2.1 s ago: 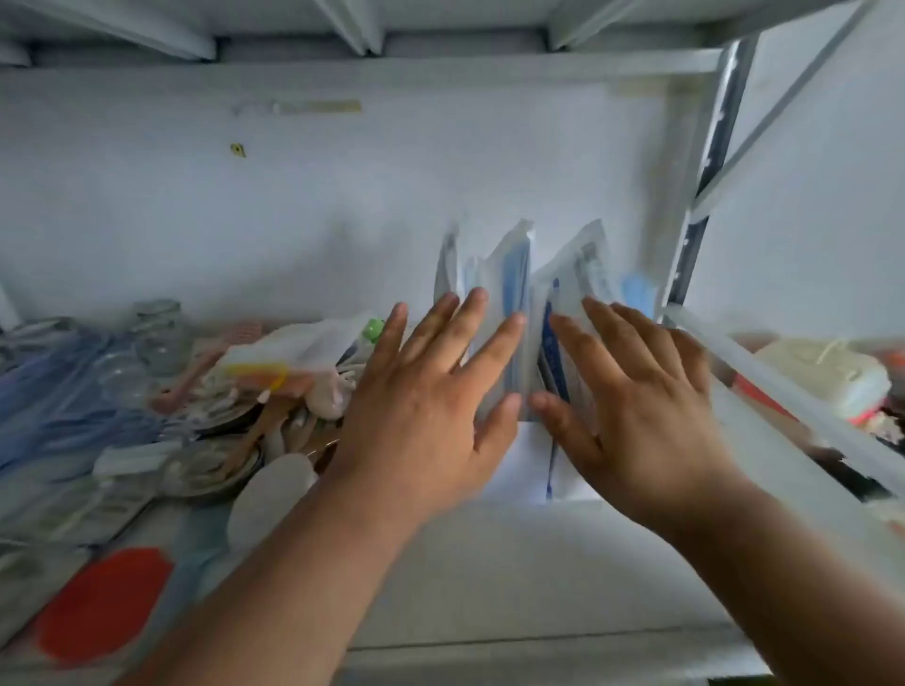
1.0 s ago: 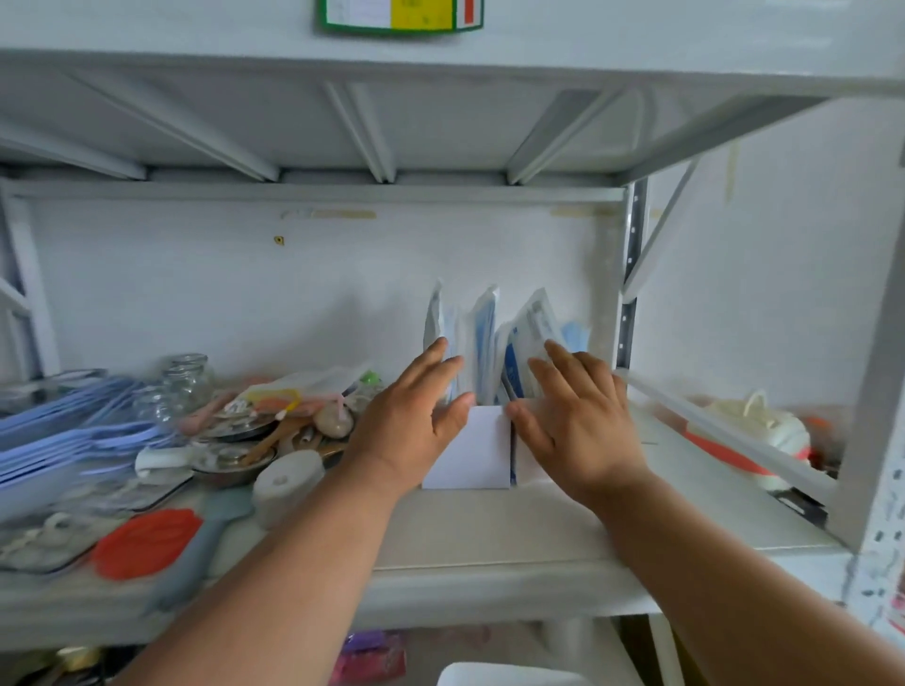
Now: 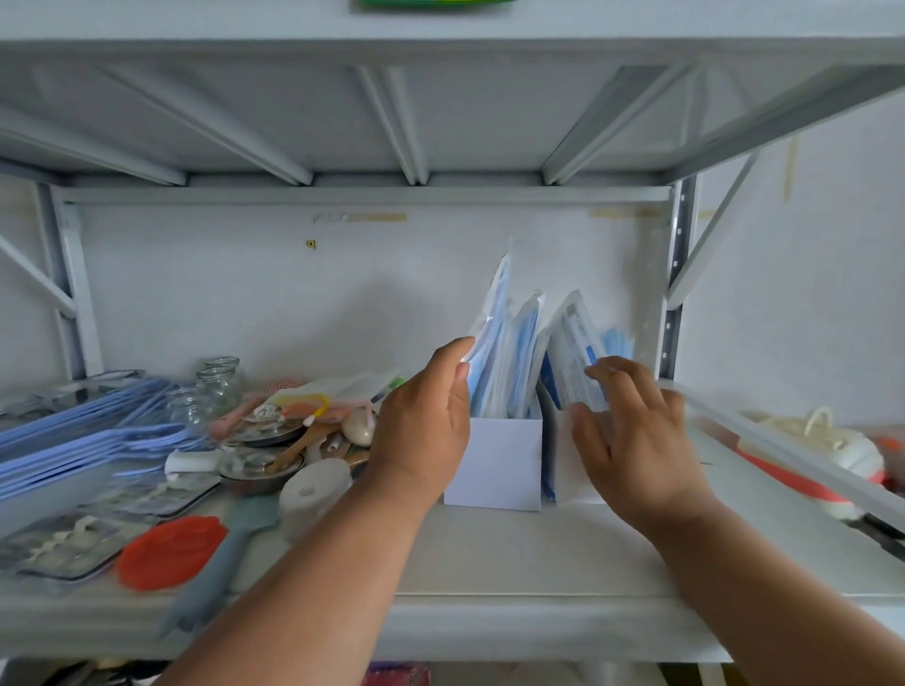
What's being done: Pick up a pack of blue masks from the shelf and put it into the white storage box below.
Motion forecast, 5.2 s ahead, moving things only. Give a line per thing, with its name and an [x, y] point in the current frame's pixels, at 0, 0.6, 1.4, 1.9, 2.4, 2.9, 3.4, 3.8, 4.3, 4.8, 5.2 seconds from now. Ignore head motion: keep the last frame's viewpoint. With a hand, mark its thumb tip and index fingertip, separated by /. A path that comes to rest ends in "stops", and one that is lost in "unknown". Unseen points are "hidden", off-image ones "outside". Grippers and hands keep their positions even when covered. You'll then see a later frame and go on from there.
pack of blue masks: [488, 332] [458, 341] [496, 281] [488, 266] [487, 370] [487, 488] outside outside [482, 664] outside outside
pack of blue masks: [574, 361] [575, 357] [545, 286] [565, 264] [624, 316] [601, 537] outside outside [528, 685] outside outside
left hand: [457, 367]/[460, 342] [442, 369]/[444, 344] [509, 342]/[467, 276] [547, 321]/[561, 309] [545, 390]/[556, 387] [565, 655]/[553, 559] outside outside outside outside outside
right hand: [583, 407]/[590, 376] [595, 390]/[603, 357] [582, 335]/[579, 307] [620, 346]/[637, 261] [612, 319]/[653, 309] [638, 630]/[609, 561] outside outside outside outside outside

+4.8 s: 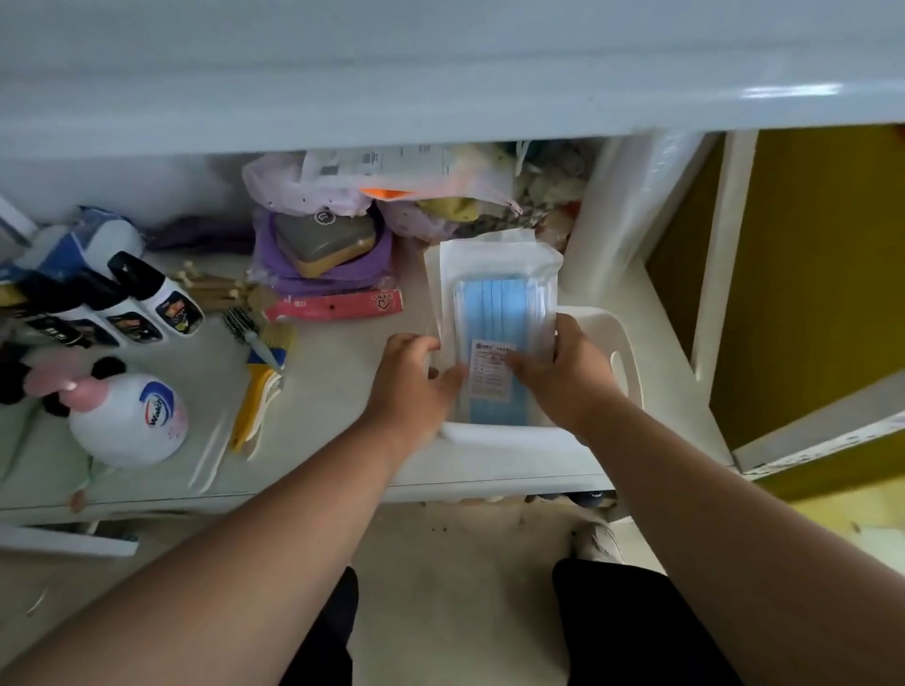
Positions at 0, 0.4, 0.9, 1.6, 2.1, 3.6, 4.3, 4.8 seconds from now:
pack of blue masks: [438, 311] [439, 330] hidden hidden hidden hidden hidden hidden
pack of blue masks: [498, 339] [504, 321] stops
left hand: [461, 365]/[437, 345] [437, 383]/[428, 347] [303, 475]/[256, 370] unknown
right hand: [507, 349]/[535, 324] [527, 375]/[555, 327] [560, 406]/[593, 281] unknown

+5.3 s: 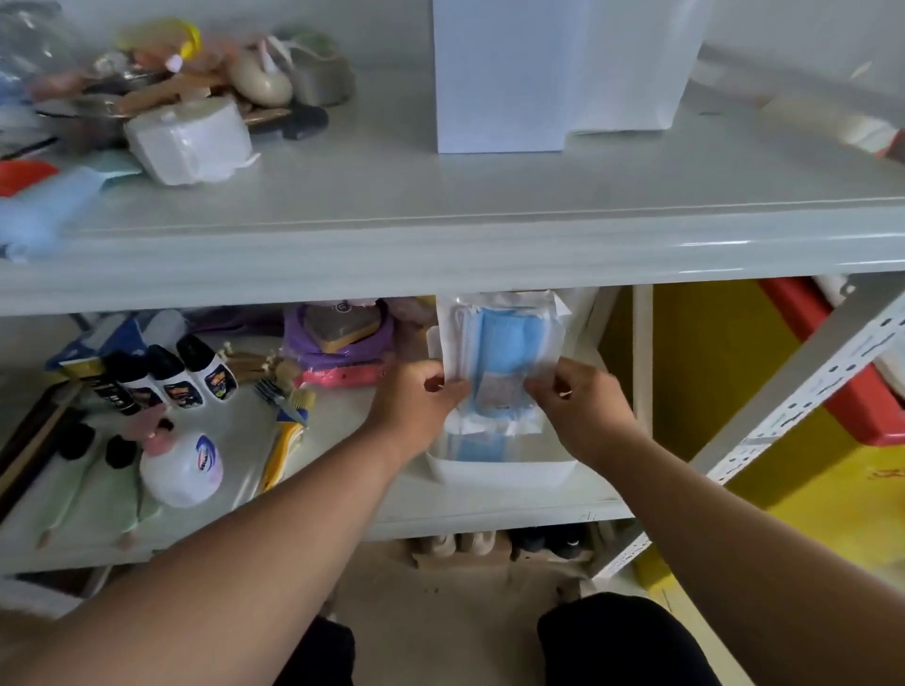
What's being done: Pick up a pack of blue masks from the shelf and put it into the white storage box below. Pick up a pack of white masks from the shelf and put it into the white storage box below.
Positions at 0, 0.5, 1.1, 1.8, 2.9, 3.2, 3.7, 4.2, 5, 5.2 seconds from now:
pack of blue masks: [502, 361] [486, 395] [483, 384] stops
white cardboard mask box: [503, 74] [503, 74] [503, 74] [503, 74] outside outside outside outside outside outside
left hand: [466, 382]/[455, 399] [454, 411]/[442, 396] [479, 384]/[478, 363] outside [454, 83]/outside [457, 76]/outside [473, 52]/outside [460, 52]/outside [486, 8]/outside [425, 36]/outside
right hand: [533, 376]/[529, 386] [515, 421]/[526, 405] [509, 378]/[521, 354] [539, 7]/outside outside outside outside outside outside outside

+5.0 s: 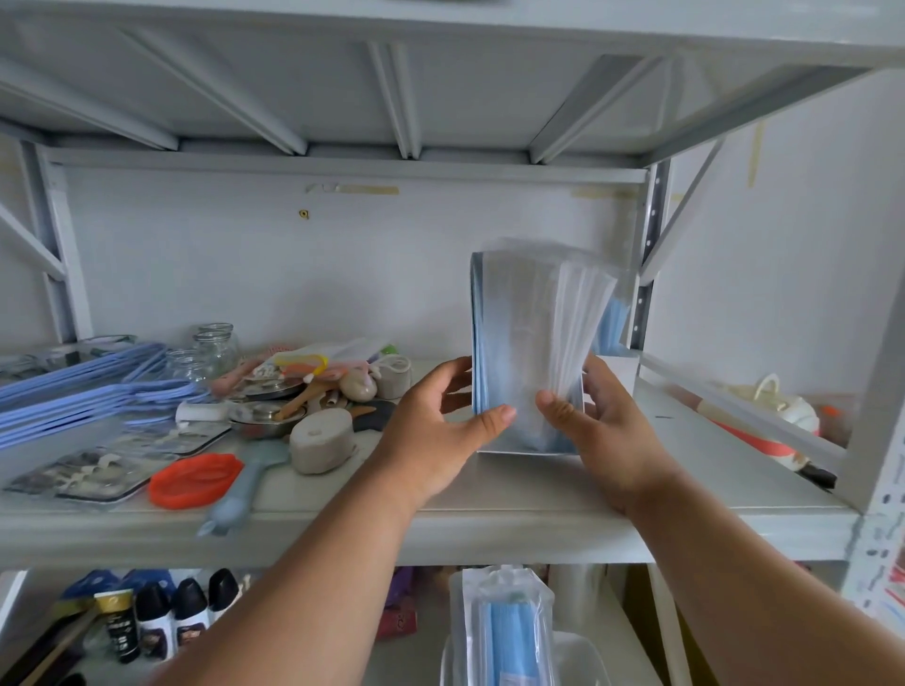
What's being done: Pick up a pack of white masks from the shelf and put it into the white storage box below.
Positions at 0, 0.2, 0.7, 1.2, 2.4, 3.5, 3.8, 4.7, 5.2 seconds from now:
white cardboard mask box: [526, 364] [518, 362] [519, 364] [518, 361] [508, 360] stops
bunch of wrapped white masks: [543, 339] [539, 339] [539, 338] [535, 340] [519, 334] [525, 337] stops
left hand: [512, 401]/[491, 361] [476, 396]/[490, 369] [471, 394]/[485, 369] [462, 400]/[485, 371] [522, 417]/[493, 349] [478, 406]/[494, 356] [467, 394]/[493, 392] [486, 409]/[489, 351] [526, 423]/[488, 350]
right hand: [538, 387]/[546, 350] [543, 388]/[549, 348] [539, 387]/[554, 343] [535, 384]/[552, 340] [534, 389]/[550, 330] [530, 389]/[539, 339] stops

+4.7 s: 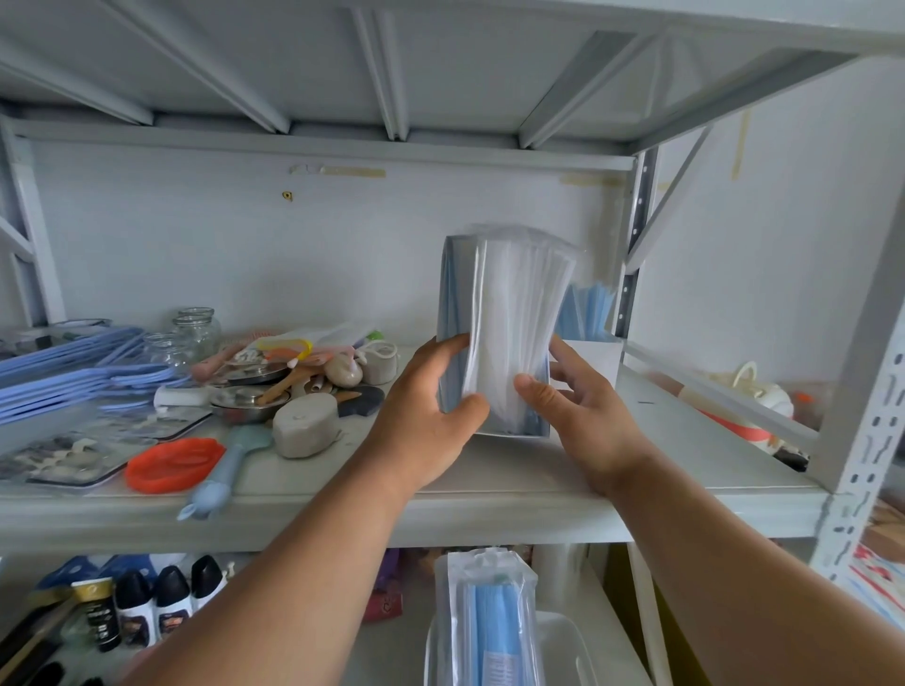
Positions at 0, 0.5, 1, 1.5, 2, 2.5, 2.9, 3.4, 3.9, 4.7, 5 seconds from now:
bunch of wrapped white masks: [515, 322] [514, 322] [514, 322] [514, 321] [512, 321] [512, 321] [506, 321] [501, 320] [500, 320] [501, 319] [493, 318]
left hand: [473, 393]/[476, 335] [512, 406]/[475, 333] [477, 395]/[471, 331] [509, 408]/[474, 333] [499, 404]/[474, 332] [507, 402]/[474, 335] [508, 405]/[469, 332] [506, 399]/[466, 331] [491, 393]/[466, 336] [503, 400]/[466, 333] [475, 394]/[465, 343]

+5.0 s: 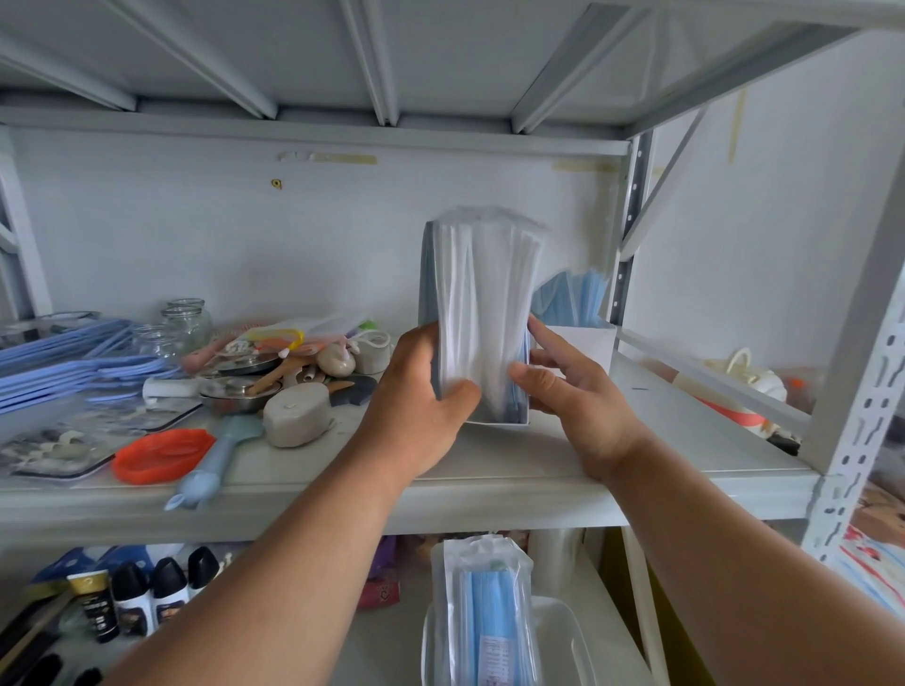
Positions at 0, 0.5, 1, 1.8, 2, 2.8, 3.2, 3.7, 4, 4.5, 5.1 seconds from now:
left hand: [467, 381]/[457, 330] [495, 369]/[461, 323] [483, 379]/[458, 323] [476, 376]/[458, 331] [462, 376]/[456, 342] [472, 368]/[460, 332] [496, 379]/[462, 330] [499, 386]/[459, 328] [471, 375]/[458, 336] [464, 363]/[470, 347] [464, 354]/[465, 336]
right hand: [508, 364]/[519, 315] [506, 361]/[519, 313] [512, 367]/[520, 312] [509, 367]/[520, 312] [510, 365]/[521, 310] [515, 365]/[522, 309] [506, 364]/[521, 310] [510, 364]/[521, 309] [503, 363]/[523, 307] [521, 359]/[529, 308] [525, 343]/[531, 310]

